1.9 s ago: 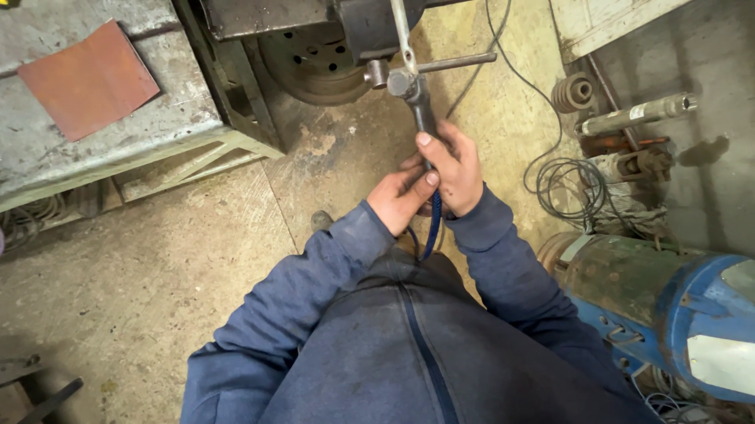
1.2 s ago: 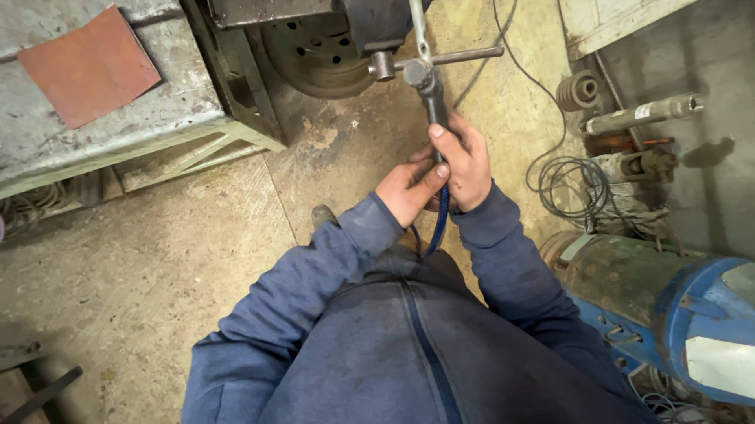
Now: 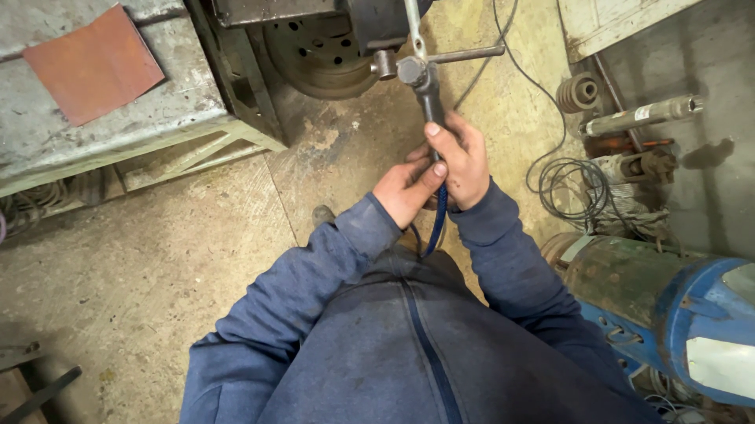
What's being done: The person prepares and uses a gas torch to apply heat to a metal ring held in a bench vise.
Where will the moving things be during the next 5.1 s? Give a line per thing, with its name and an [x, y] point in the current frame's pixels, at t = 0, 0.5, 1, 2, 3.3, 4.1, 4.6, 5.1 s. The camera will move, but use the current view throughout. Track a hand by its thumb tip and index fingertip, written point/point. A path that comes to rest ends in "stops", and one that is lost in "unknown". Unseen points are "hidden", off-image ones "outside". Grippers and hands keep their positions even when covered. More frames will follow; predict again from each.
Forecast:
right hand: [432, 129]/[422, 128] [436, 129]/[424, 123] [432, 133]/[422, 129] [436, 130]/[424, 127] [430, 134]/[422, 131] [435, 132]/[424, 125] [442, 129]/[430, 109] [436, 134]/[429, 136]

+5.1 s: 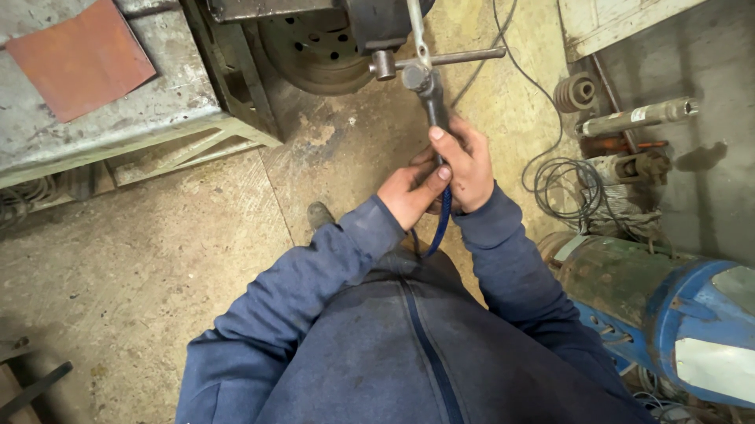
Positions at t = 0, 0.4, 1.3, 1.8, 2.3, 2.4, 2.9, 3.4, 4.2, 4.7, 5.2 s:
right hand: [435, 132]/[428, 134] [430, 133]/[417, 122] [442, 129]/[430, 104] [440, 131]/[426, 118] [433, 134]/[418, 123] [434, 133]/[418, 120] [438, 131]/[425, 123] [444, 128]/[430, 105] [429, 134]/[417, 130] [434, 132]/[420, 123] [444, 130]/[430, 107]

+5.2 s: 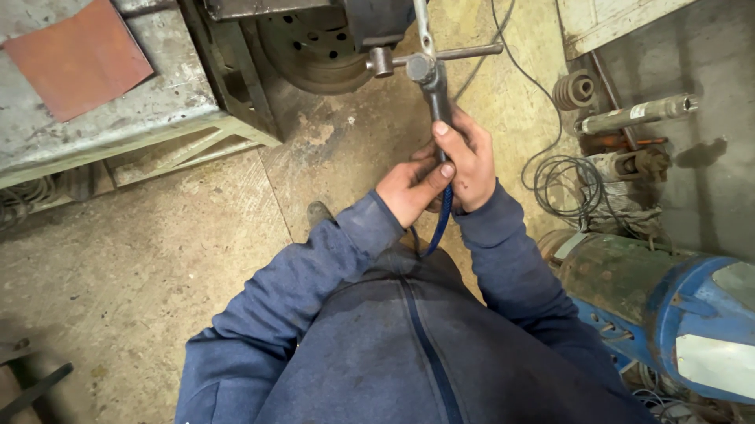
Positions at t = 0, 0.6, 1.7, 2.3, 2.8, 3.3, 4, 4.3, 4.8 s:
right hand: [441, 125]/[427, 102] [433, 129]/[419, 116] [436, 124]/[422, 101] [437, 125]/[423, 106] [432, 127]/[418, 115] [433, 127]/[419, 99] [439, 126]/[425, 103] [437, 127]/[425, 100] [432, 128]/[418, 107]

